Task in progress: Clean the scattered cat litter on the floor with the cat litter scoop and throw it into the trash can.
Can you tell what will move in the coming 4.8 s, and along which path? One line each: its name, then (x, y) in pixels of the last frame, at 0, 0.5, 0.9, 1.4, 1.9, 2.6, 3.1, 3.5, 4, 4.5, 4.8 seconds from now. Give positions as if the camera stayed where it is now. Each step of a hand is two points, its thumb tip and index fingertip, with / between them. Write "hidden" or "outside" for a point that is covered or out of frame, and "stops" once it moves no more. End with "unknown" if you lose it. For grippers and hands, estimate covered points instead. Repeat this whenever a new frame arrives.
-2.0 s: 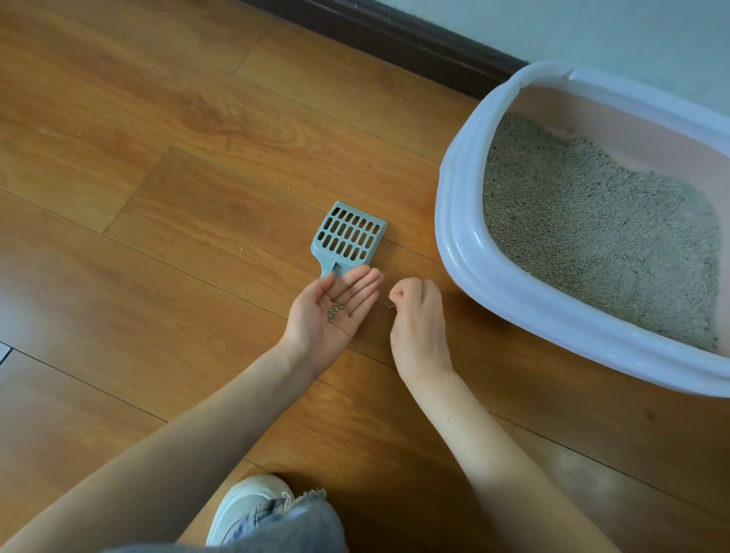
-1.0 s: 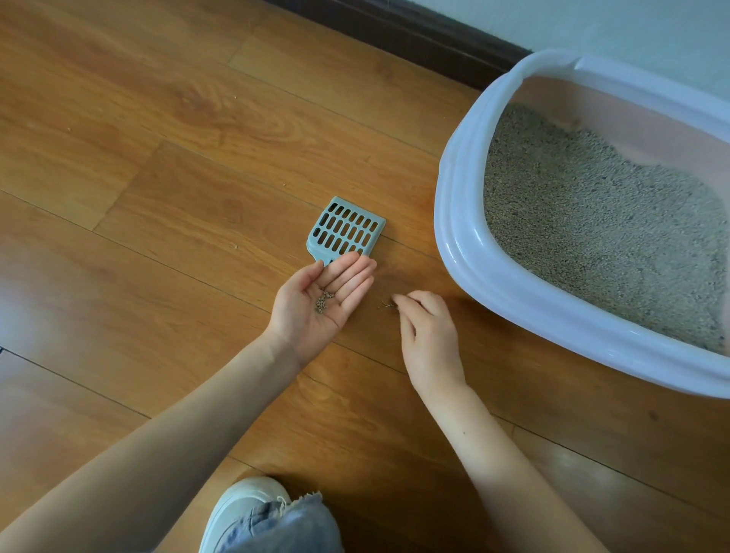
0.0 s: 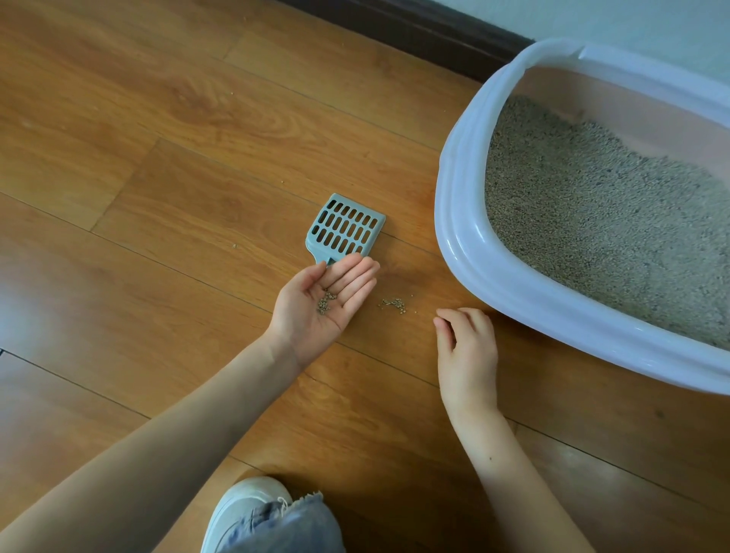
handful of gray cat litter granules: (325, 302) (328, 308) (329, 309) (340, 312) (325, 304) (325, 306) (333, 314) (339, 312) (361, 326) (346, 329) (349, 334)
left hand: (334, 266)/(373, 263) (336, 272)/(374, 271) (337, 275)/(375, 273) (348, 278)/(387, 275) (334, 268)/(373, 264) (332, 271)/(372, 267) (339, 282)/(378, 278) (346, 279)/(386, 277) (375, 294)/(415, 294) (360, 295)/(400, 296) (364, 300)/(401, 300)
right hand: (441, 322)/(439, 311) (416, 320)/(413, 303) (401, 316)/(400, 308) (357, 307)/(353, 290) (445, 327)/(440, 316) (391, 312)/(394, 292) (391, 290)/(385, 285) (389, 307)/(383, 297) (471, 395)/(472, 385) (460, 400)/(467, 402) (393, 337)/(402, 339)

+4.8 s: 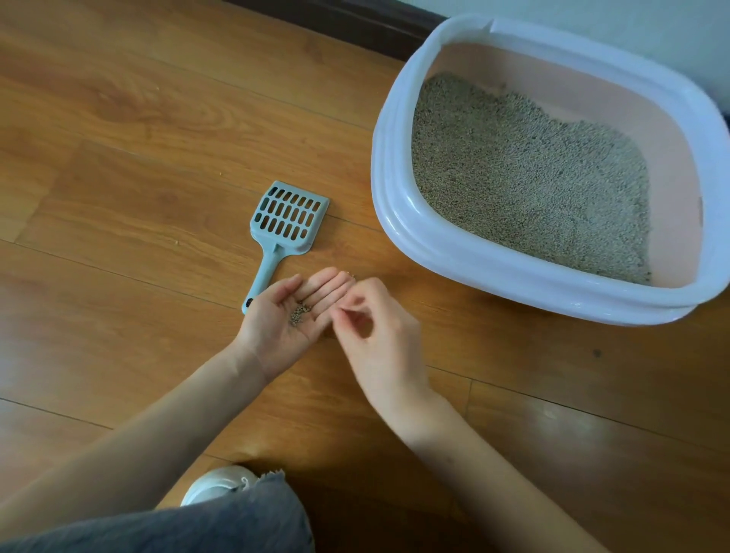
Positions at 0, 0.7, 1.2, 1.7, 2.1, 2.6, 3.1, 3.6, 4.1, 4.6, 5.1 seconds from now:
handful of gray cat litter granules: (299, 314) (269, 304) (258, 300) (256, 298) (258, 296) (271, 302) (262, 294) (260, 294) (260, 295) (270, 299) (256, 293)
left hand: (310, 279)/(347, 275) (279, 269)/(318, 263) (268, 262)/(306, 256) (266, 261)/(304, 254) (266, 261)/(304, 253) (278, 267)/(310, 256) (270, 259)/(308, 251) (268, 259)/(305, 252) (268, 261)/(307, 252) (276, 264)/(312, 255) (263, 258)/(299, 248)
right hand: (339, 309)/(347, 309) (370, 286)/(361, 264) (353, 274)/(343, 265) (348, 271)/(345, 258) (339, 282)/(339, 277) (289, 287)/(284, 281) (364, 284)/(359, 274) (362, 294)/(364, 276) (346, 286)/(345, 277) (316, 268)/(304, 258) (337, 293)/(324, 274)

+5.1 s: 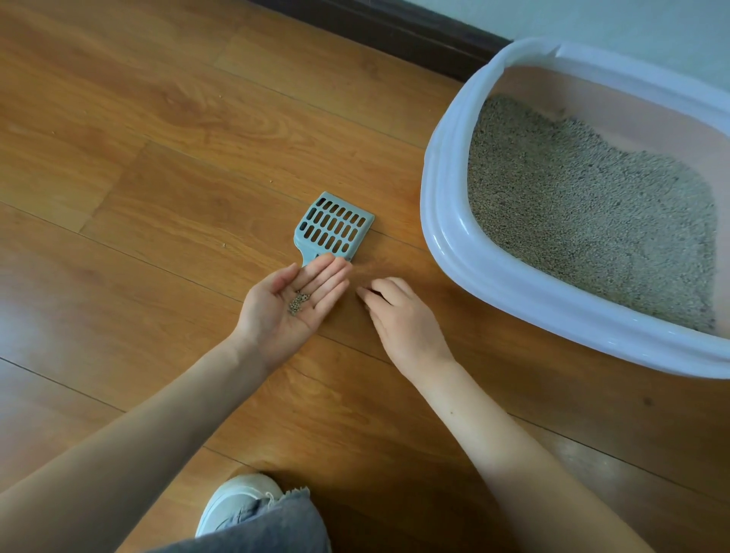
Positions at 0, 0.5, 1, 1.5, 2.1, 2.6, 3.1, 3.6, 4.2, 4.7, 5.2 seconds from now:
right hand: (375, 309)/(363, 289) (392, 318)/(379, 299) (332, 308)/(321, 294) (400, 302)/(395, 286) (377, 293)/(374, 290) (407, 304)/(399, 294) (393, 292)/(380, 278) (384, 309)/(380, 305) (335, 306)/(324, 297) (385, 307)/(386, 291) (381, 305)/(376, 301)

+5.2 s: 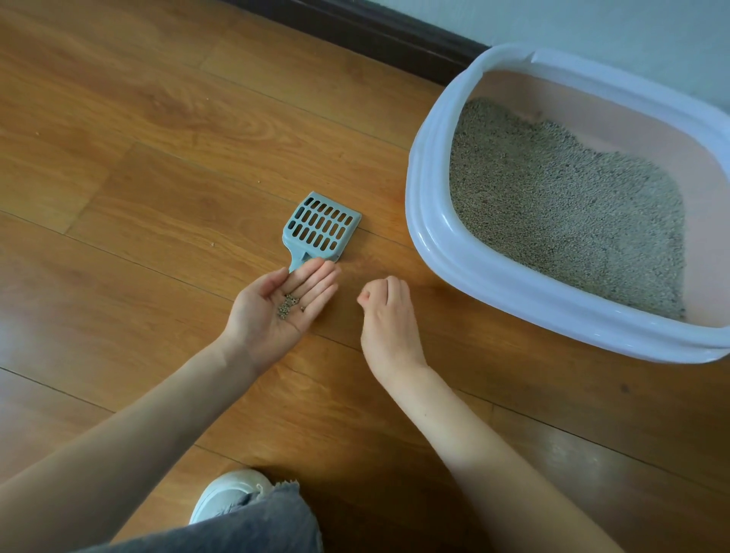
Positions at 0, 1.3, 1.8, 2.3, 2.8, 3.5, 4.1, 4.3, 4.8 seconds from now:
handful of gray cat litter granules: (286, 306) (283, 304) (292, 311) (289, 308) (288, 308) (285, 307) (285, 308) (282, 310) (273, 283)
left hand: (297, 273)/(334, 266) (293, 271)/(330, 266) (302, 278)/(335, 270) (299, 275)/(336, 267) (298, 275)/(336, 268) (293, 276)/(331, 269) (293, 277)/(329, 269) (292, 271)/(326, 264) (276, 251)/(310, 239)
right hand: (369, 300)/(364, 297) (369, 310)/(368, 306) (321, 304)/(314, 296) (387, 307)/(384, 295) (371, 303)/(371, 303) (367, 313)/(370, 309) (342, 284)/(348, 273) (296, 301)/(291, 296) (335, 256)/(338, 257)

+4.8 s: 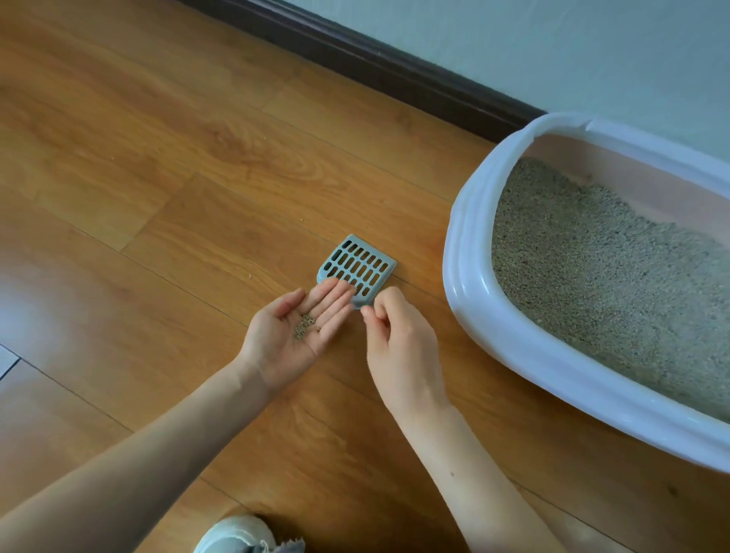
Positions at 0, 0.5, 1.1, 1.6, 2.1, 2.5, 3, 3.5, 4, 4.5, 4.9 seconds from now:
light blue slotted litter scoop: (356, 271) (356, 271) (356, 271) (356, 271) (356, 271) (356, 271) (356, 271) (356, 271) (349, 282) (358, 271) (370, 260)
handful of gray cat litter granules: (303, 326) (254, 319) (254, 321) (310, 334) (314, 338) (316, 336) (323, 334) (317, 319) (263, 297) (268, 289) (288, 246)
left hand: (310, 294)/(345, 286) (261, 282)/(286, 264) (263, 283)/(290, 266) (317, 299)/(356, 292) (325, 302)/(361, 293) (323, 300)/(360, 294) (336, 297)/(359, 291) (329, 291)/(352, 288) (273, 264)/(306, 260) (281, 252)/(312, 244) (289, 207)/(332, 188)
right hand: (367, 308)/(371, 311) (316, 314)/(324, 298) (350, 323)/(351, 307) (394, 366)/(386, 350) (392, 351)/(393, 358) (429, 385)/(418, 365) (329, 304)/(322, 298) (326, 281)/(328, 294) (325, 297)/(350, 313) (345, 306)/(361, 307) (366, 286)/(374, 292)

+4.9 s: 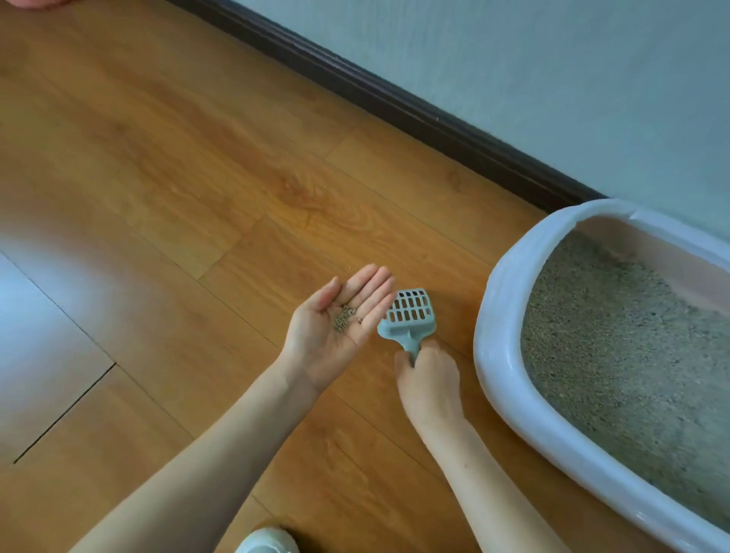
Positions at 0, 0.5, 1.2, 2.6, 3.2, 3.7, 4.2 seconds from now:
light blue slotted litter scoop: (408, 322) hidden hidden hidden hidden outside outside
handful of gray cat litter granules: (343, 317) hidden hidden hidden hidden outside outside

